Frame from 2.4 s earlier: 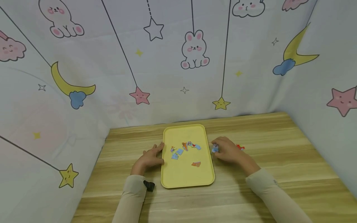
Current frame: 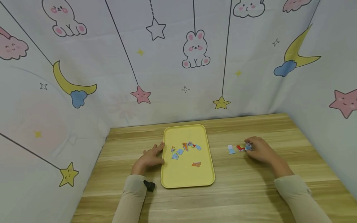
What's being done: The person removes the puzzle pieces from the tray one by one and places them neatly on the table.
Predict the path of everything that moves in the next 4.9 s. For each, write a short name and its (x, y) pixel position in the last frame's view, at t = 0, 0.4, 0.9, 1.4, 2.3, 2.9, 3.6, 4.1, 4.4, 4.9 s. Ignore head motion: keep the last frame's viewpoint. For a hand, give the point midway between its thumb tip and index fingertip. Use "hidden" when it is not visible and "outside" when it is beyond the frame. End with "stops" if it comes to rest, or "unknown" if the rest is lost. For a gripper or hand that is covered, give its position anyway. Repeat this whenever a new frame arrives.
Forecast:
right hand: (242, 145) (243, 147) (242, 147) (239, 146) (223, 143) (211, 144) (198, 146) (194, 146) (191, 146) (189, 145)

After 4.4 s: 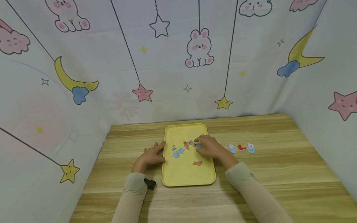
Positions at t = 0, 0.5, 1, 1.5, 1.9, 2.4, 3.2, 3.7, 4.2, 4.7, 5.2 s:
long blue, red and white puzzle piece: (195, 144) (195, 144) (195, 144) (195, 144) (197, 144) (199, 144) (203, 144) (208, 144) (213, 144) (217, 145) (227, 144)
right hand: (192, 145) (190, 144) (190, 145) (189, 145) (192, 144) (195, 144) (199, 145) (202, 145) (207, 144) (212, 145) (221, 144)

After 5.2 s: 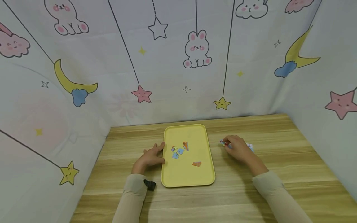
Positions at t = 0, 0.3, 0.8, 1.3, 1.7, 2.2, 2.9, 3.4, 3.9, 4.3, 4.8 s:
long blue, red and white puzzle piece: (226, 144) (232, 143) (243, 144) (250, 145) (256, 146) (258, 146) hidden hidden (259, 151) stops
right hand: (220, 144) (227, 143) (236, 144) (244, 145) (250, 146) (252, 147) (250, 147) (237, 144) (222, 146) (210, 147) (200, 152)

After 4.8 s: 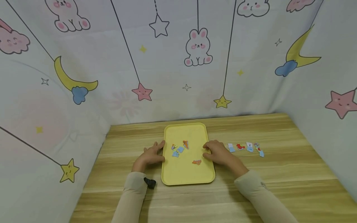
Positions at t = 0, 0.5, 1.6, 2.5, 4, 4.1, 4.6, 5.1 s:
orange puzzle piece: (197, 162) (197, 162) (196, 162) (196, 162) (208, 153) (210, 152) (217, 153) (224, 153)
right hand: (200, 151) (198, 153) (192, 161) (194, 163) (205, 154) (206, 153) (213, 154) (220, 153)

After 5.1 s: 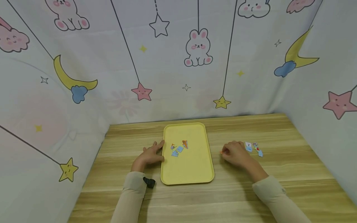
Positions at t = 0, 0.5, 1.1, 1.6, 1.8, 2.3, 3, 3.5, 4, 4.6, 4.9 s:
orange puzzle piece: (223, 152) (226, 154) (229, 155) hidden hidden hidden hidden (230, 156) stops
right hand: (219, 153) (223, 154) (224, 154) (221, 152) (217, 150) (208, 149) (194, 148) (190, 146) (187, 145) (183, 144) (182, 145)

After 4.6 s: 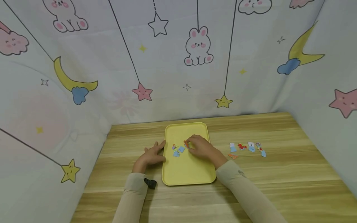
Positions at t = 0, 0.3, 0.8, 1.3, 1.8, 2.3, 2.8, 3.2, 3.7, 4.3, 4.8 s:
orange puzzle piece: (187, 144) (187, 144) (187, 145) (187, 144) (189, 144) (193, 145) (195, 146) (200, 147) (210, 148) (221, 147) (229, 149)
right hand: (184, 145) (183, 145) (182, 146) (182, 146) (185, 145) (188, 146) (190, 147) (196, 148) (205, 148) (215, 147) (224, 148)

